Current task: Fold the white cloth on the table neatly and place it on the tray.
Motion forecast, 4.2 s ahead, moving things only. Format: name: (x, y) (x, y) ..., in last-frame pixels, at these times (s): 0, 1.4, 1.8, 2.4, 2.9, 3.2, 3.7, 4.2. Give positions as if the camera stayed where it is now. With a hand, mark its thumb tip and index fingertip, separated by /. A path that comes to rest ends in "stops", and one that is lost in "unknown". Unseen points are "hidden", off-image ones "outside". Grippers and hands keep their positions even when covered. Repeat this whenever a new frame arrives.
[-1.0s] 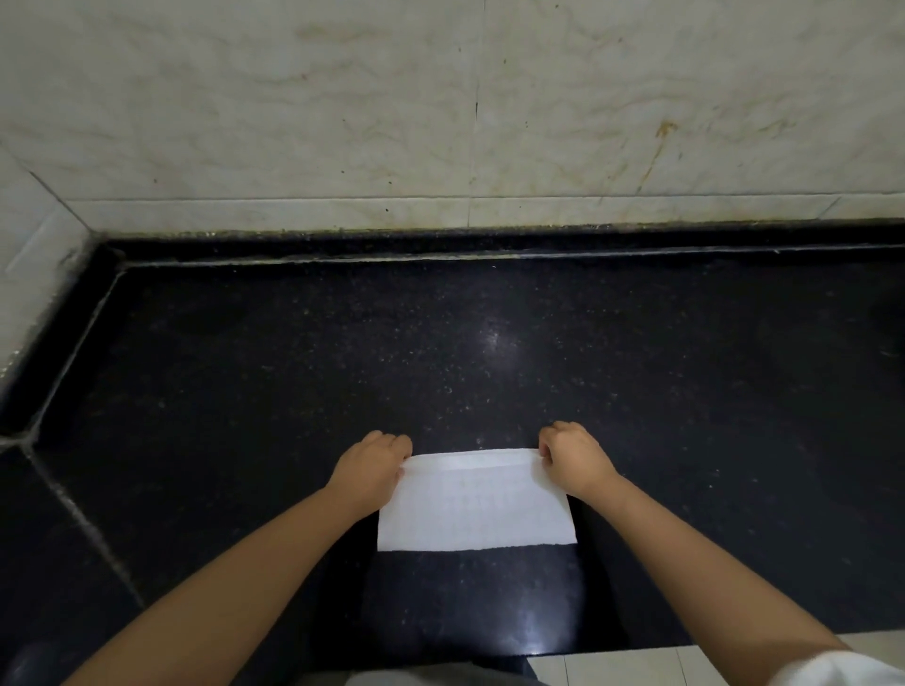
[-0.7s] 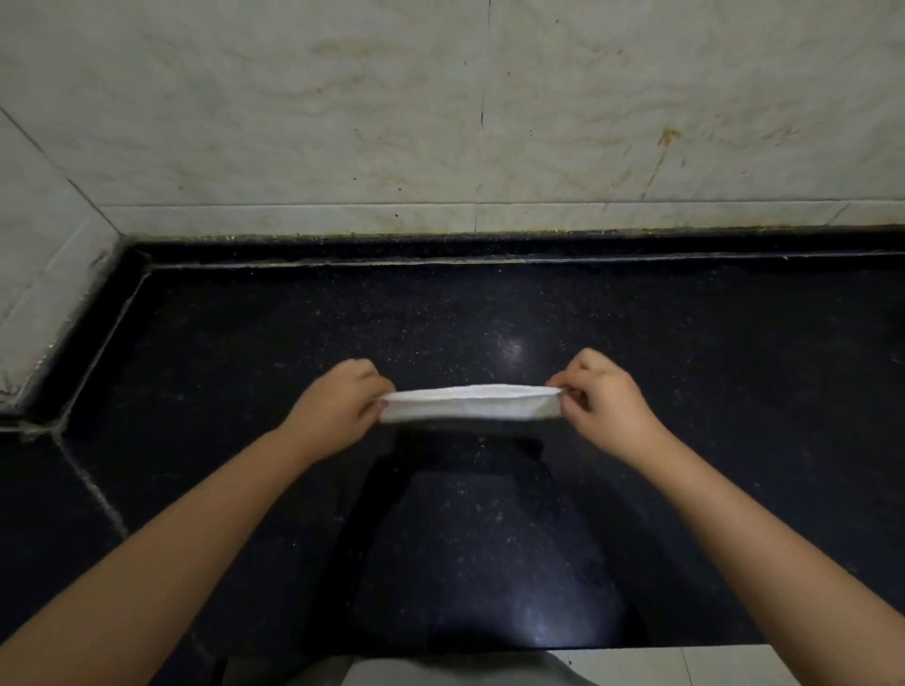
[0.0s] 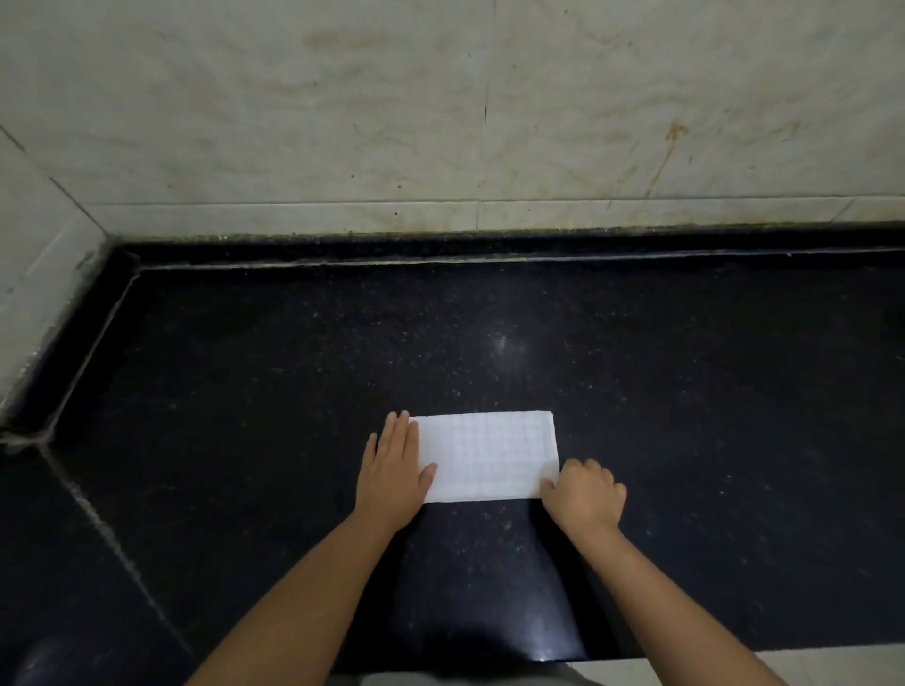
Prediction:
white cloth: (484, 455) (416, 459) (425, 460) outside outside outside outside outside
left hand: (434, 452)/(408, 415) (368, 531)/(367, 507) (418, 527)/(412, 499) outside outside outside outside outside
right hand: (553, 471)/(569, 472) (447, 530)/(430, 508) (461, 495)/(448, 484) outside outside outside outside outside

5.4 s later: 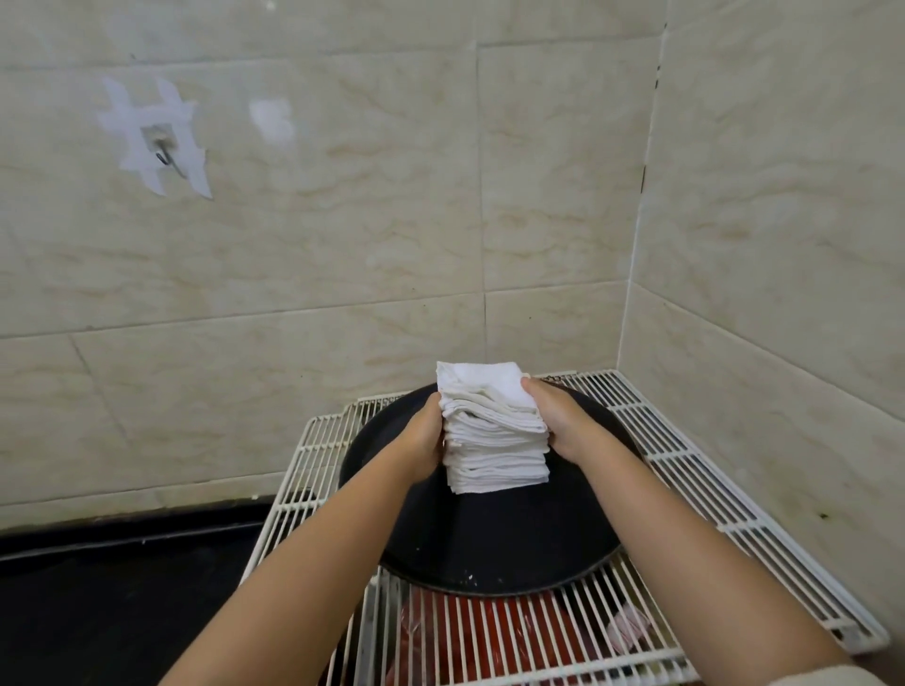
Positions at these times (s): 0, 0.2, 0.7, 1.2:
left hand: (450, 386)/(480, 407) (429, 363)/(444, 378) (447, 383)/(461, 394) (438, 385)/(474, 401)

